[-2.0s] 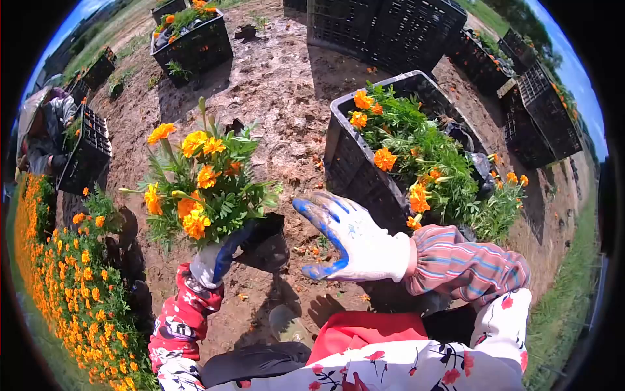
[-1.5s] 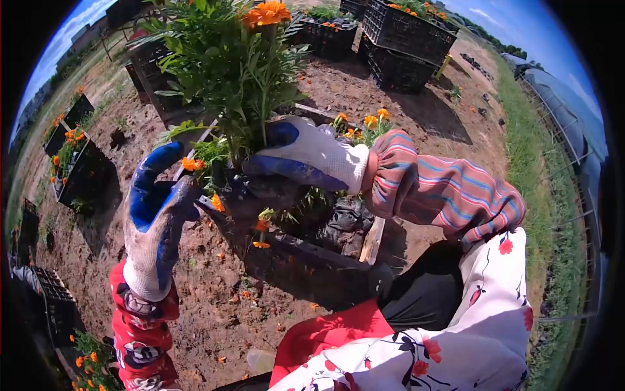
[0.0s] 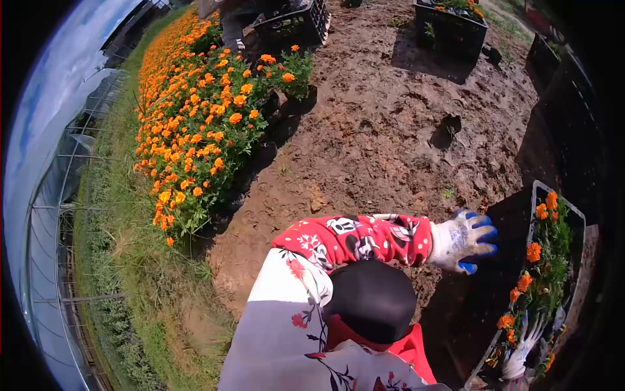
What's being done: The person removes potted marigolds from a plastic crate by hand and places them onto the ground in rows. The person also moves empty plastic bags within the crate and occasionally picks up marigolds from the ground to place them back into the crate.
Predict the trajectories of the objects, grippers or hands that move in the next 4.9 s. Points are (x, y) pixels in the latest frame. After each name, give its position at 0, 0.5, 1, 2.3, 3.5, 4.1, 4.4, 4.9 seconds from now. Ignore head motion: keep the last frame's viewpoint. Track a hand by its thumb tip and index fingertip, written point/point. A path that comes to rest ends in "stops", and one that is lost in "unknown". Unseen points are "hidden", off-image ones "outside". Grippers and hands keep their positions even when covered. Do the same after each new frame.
tall yellow potted marigold: hidden (192, 212) (210, 233) (369, 180) (345, 188) (372, 195) (387, 199) (412, 205)
small orange potted marigold: hidden (224, 178) (224, 178) (224, 178) (224, 178) (259, 178) (369, 209) (376, 208)
left hand: (470, 271)/(492, 249) (248, 218)/(237, 221) (226, 221)/(221, 225) (356, 198)/(365, 194) (322, 215)/(317, 193) (279, 193)/(274, 184) (374, 218)/(382, 211) (345, 186)/(347, 173)
right hand: (507, 339)/(527, 315) (509, 279)/(512, 255) (439, 265)/(433, 246) (377, 200)/(374, 185) (360, 223)/(371, 212) unknown

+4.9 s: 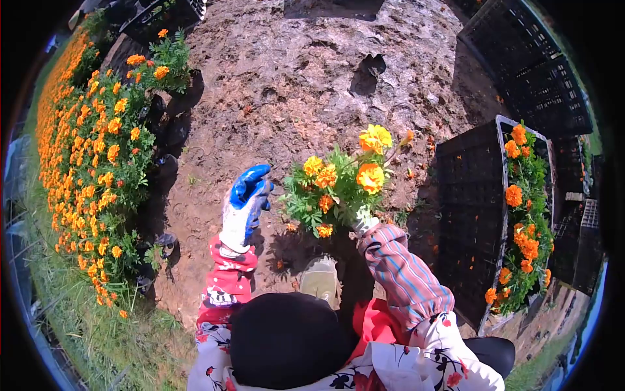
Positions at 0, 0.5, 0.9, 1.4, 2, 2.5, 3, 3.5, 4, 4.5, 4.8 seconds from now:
tall yellow potted marigold: (359, 181) (348, 180) (355, 175) (351, 166) (312, 182) (309, 186) (306, 183) (307, 171) (358, 127) (547, 86) hidden
small orange potted marigold: (314, 195) (307, 197) (314, 201) (316, 199) (288, 215) (287, 228) (288, 224) (281, 204) (331, 122) (563, 78) hidden
left hand: (267, 187)/(264, 168) (273, 197)/(276, 186) (298, 216)/(302, 200) (332, 201)/(320, 177) (282, 179)/(287, 178) (306, 231)/(294, 205) (303, 231)/(290, 205) (251, 200)/(253, 195) (346, 225)/(321, 173) (528, 190)/(517, 109) unknown
right hand: (336, 185)/(323, 177) (339, 180)/(324, 174) (340, 177)/(324, 171) (342, 176)/(327, 170) (336, 179)/(322, 176) (318, 199)/(316, 193) (315, 198)/(313, 193) (320, 204)/(321, 197) (327, 183)/(327, 173) (547, 156)/(523, 142) unknown

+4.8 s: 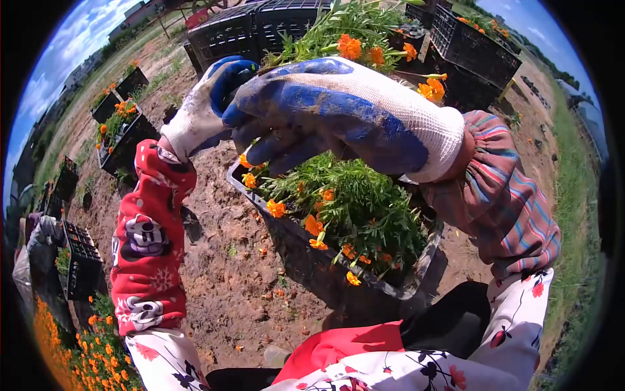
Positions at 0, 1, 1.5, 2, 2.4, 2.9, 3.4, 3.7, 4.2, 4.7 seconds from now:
tall yellow potted marigold: (327, 49) (351, 147) hidden hidden hidden hidden hidden hidden hidden hidden
small orange potted marigold: (361, 54) (377, 164) hidden hidden hidden hidden hidden hidden hidden hidden
yellow-orange marigold in black bag: hidden (134, 379) (134, 379) (133, 378) (126, 363) (153, 337) (159, 324) stops
left hand: (249, 119)/(249, 67) (213, 247)/(201, 225) (165, 380)/outside (170, 370)/(163, 378) (145, 354)/(138, 358) (213, 325)/(198, 309) (221, 324)/(207, 308) (224, 324)/(212, 309) (222, 328)/(212, 314) (220, 329)/(212, 316)
right hand: (275, 88)/(245, 110) (374, 144)/(366, 127) (320, 131)/(311, 110) (206, 276)/(194, 268) (217, 301)/(209, 295) (189, 313)/(188, 305) (197, 307)/(190, 302) (215, 329)/(203, 318) (203, 312)/(193, 304) (201, 325)/(199, 317)

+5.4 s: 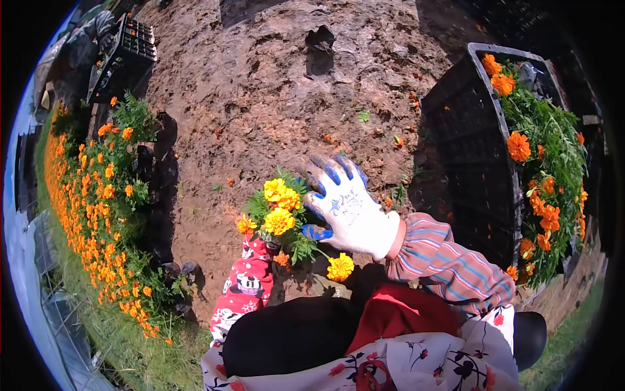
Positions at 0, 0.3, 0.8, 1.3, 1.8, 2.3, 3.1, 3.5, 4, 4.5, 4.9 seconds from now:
yellow-orange marigold in black bag: (283, 217) (293, 218) (317, 204) (319, 174) (328, 175) (333, 175) (324, 195) (319, 199) (275, 176) (380, 45) (557, 144)
left hand: (298, 204)/(300, 186) (299, 203)/(302, 187) (307, 197)/(311, 185) (308, 186)/(308, 177) (316, 188)/(318, 178) (309, 191)/(312, 181) (320, 194)/(318, 179) (318, 193)/(313, 182) (323, 188)/(322, 173) (433, 136)/(437, 93) (549, 160)/(563, 160)
right hand: (311, 226)/(315, 201) (318, 219)/(320, 203) (349, 186)/(340, 162) (341, 214)/(338, 196) (338, 181)/(332, 158) (343, 196)/(358, 181) (351, 196)/(351, 182) (342, 196)/(324, 176) (322, 231)/(321, 208) (525, 342)/(525, 323) unknown

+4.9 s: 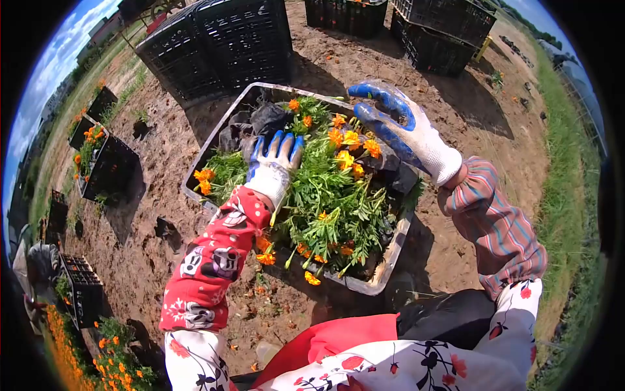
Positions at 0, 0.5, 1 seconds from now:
left hand: (287, 160)/(300, 138) (320, 210)/(328, 162) (299, 226)/(328, 181)
right hand: (361, 114)/(355, 95) (336, 206)/(316, 174) (328, 216)/(318, 191)

